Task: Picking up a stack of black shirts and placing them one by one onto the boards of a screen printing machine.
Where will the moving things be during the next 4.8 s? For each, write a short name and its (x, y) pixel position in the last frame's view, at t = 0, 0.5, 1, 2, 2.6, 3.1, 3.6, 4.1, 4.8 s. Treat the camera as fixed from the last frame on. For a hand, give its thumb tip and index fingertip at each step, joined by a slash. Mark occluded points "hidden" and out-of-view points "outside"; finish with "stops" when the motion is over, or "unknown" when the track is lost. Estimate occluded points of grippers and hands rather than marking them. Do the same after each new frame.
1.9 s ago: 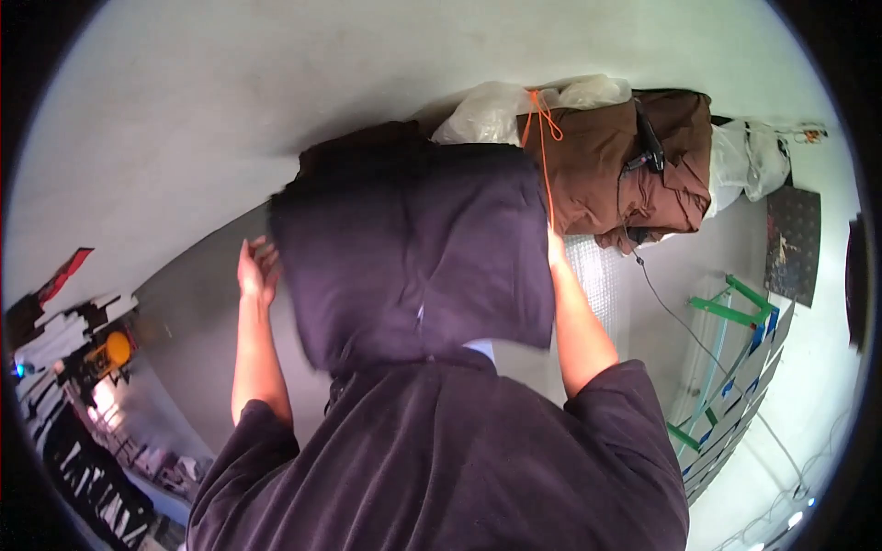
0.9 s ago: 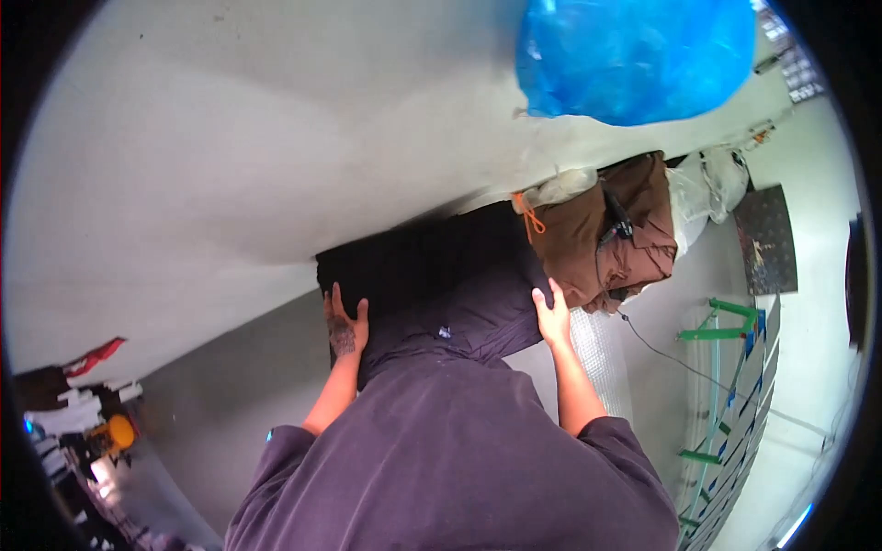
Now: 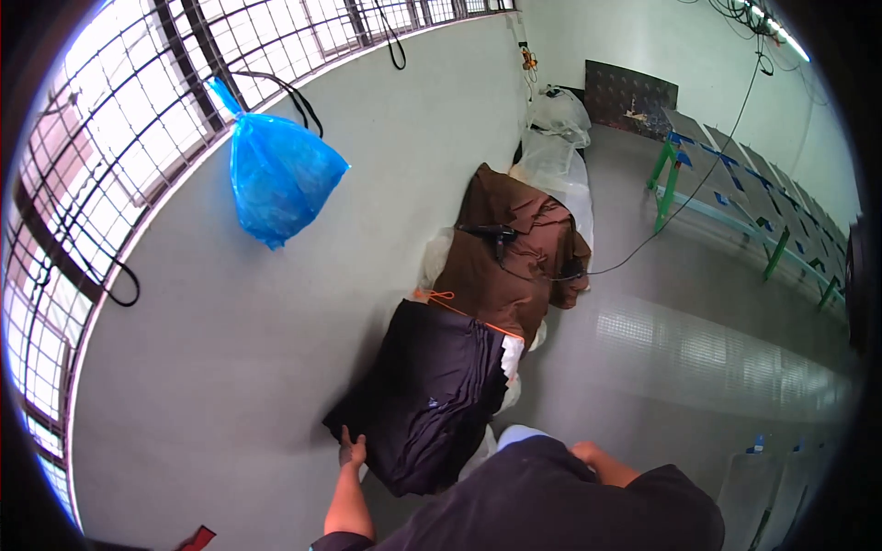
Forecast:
left hand: (362, 435)/(340, 422) (429, 504)/(433, 506) (484, 480)/(480, 479) (551, 339)/(547, 339) (563, 315)/(560, 319) (595, 269)/(592, 271) (649, 253)/(646, 256) (707, 208)/(712, 207) (713, 156)/(715, 146)
right hand: (563, 455)/(568, 456) (581, 431)/(590, 439) (592, 400)/(596, 401) (638, 439)/(640, 444) (651, 411)/(644, 419) (715, 299)/(711, 305) (676, 377)/(669, 385) (677, 328)/(673, 339) (673, 340)/(664, 347)

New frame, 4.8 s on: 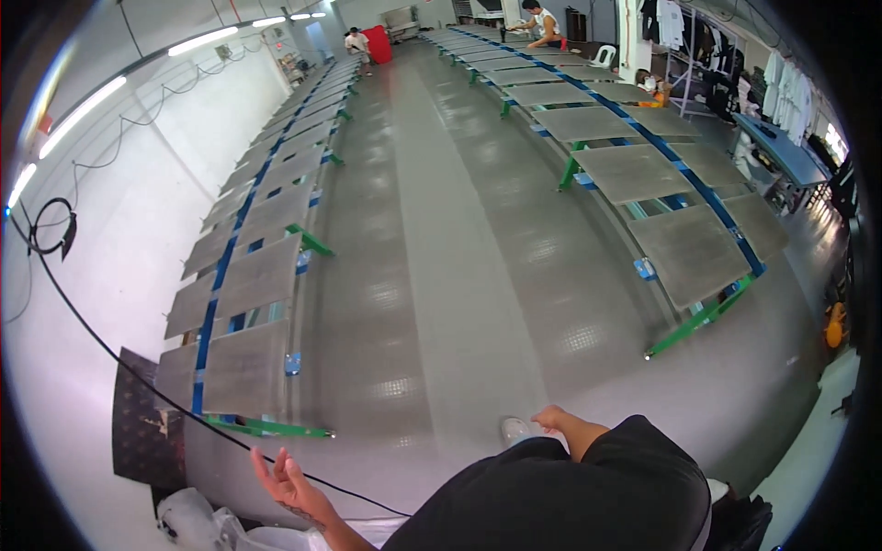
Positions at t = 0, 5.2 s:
right hand: (527, 420)/(535, 425) (263, 455)/(265, 451)

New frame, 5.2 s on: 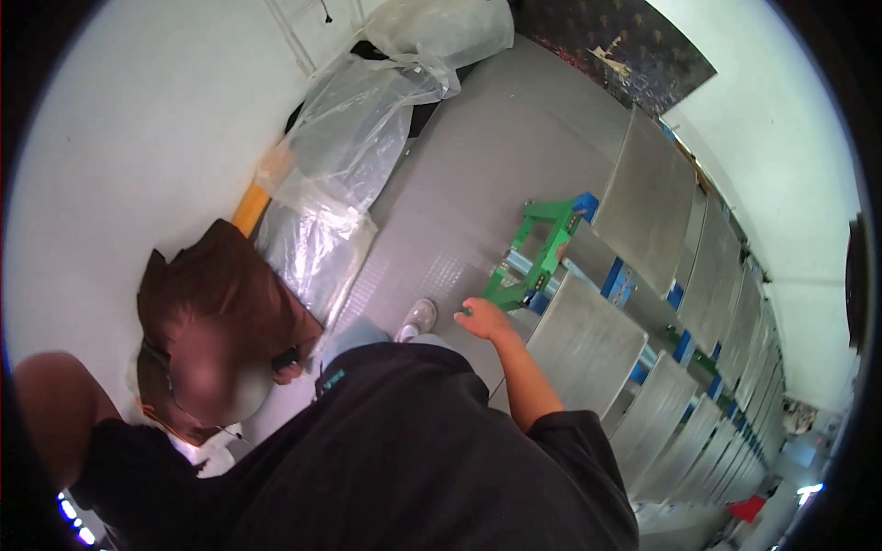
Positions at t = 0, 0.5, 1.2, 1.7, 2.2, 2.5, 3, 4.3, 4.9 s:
right hand: (455, 318)/(465, 307) (497, 277)/(505, 278) (513, 207)/(510, 215) (582, 86)/(579, 94) (556, 137)/(546, 148) (592, 104)/(578, 114) (560, 142)/(557, 147) (700, 186)/(698, 196) (713, 226)/(706, 236)

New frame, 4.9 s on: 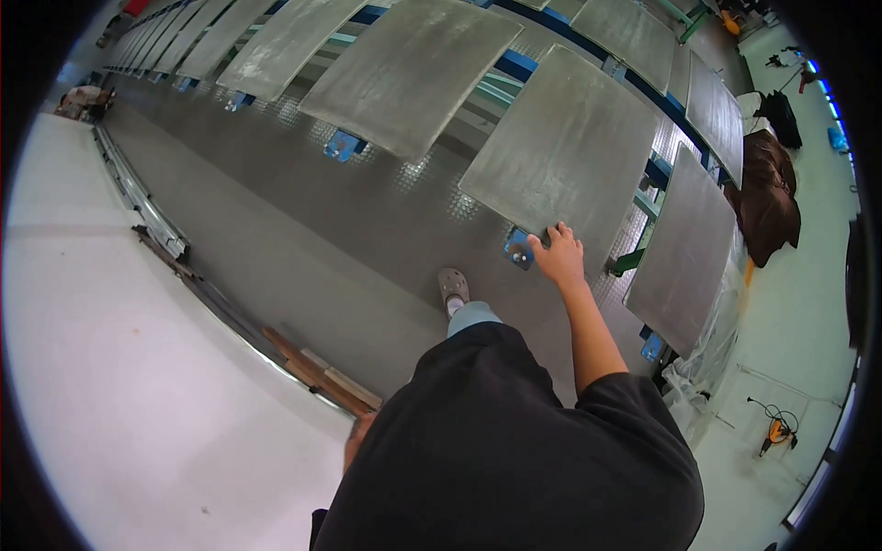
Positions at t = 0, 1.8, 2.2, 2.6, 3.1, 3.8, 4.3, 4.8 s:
left hand: (370, 414)/(372, 425) (340, 295)/(371, 291) (381, 320)/(391, 315) (527, 365)/(521, 349) (621, 383)/(622, 377) (540, 338)/(550, 338) (486, 282)/(498, 292) (486, 303)/(482, 292)
right hand: (534, 237)/(553, 219) (395, 368)/(379, 244) (370, 407)/(394, 266) (582, 442)/(568, 305) (659, 458)/(660, 340) (566, 418)/(569, 296) (466, 338)/(515, 229) (442, 317)/(506, 245)

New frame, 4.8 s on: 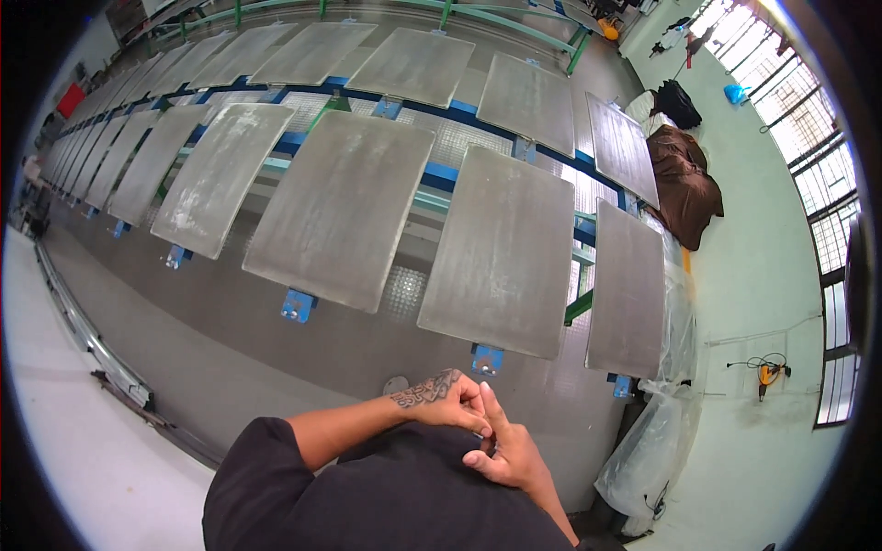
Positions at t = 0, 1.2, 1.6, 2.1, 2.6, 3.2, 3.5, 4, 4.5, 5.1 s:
left hand: (485, 430)/(477, 420) (455, 441)/(448, 431) (445, 442)/(457, 439) (453, 450)/(462, 450) (529, 477)/(522, 475) (657, 499)/(657, 501) (673, 481)/(671, 480) (716, 435)/(712, 437) (729, 387)/(726, 392) (731, 364)/(728, 364)
right hand: (461, 458)/(490, 384) (434, 457)/(448, 394) (448, 467)/(460, 405) (445, 479)/(465, 416) (531, 502)/(550, 448) (672, 534)/(680, 487) (679, 498)/(695, 466) (734, 448)/(727, 427) (745, 423)/(734, 405) (730, 369)/(730, 361)

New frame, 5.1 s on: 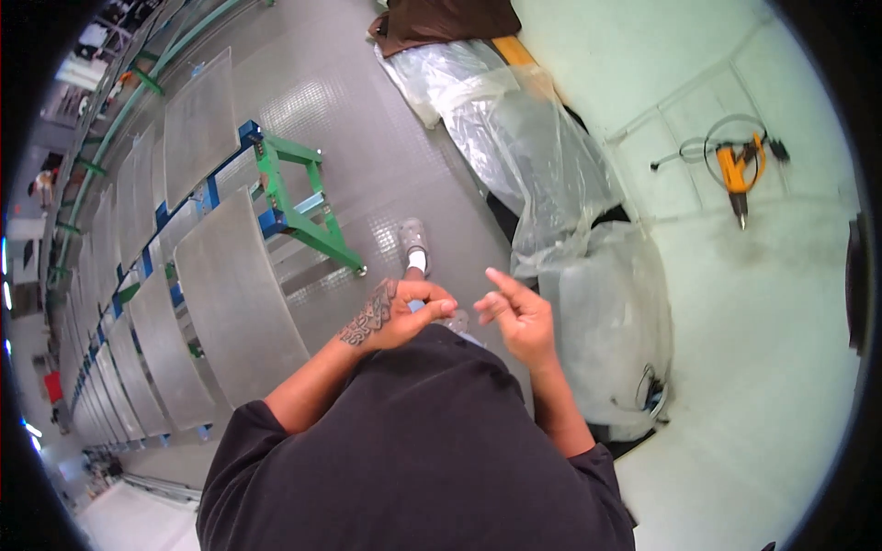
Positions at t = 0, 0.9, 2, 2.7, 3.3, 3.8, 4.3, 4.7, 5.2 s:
left hand: (449, 308)/(451, 305) (313, 98)/(324, 105) outside outside outside outside outside outside outside
right hand: (489, 298)/(488, 271) (308, 53)/(300, 77) outside outside outside outside outside outside outside

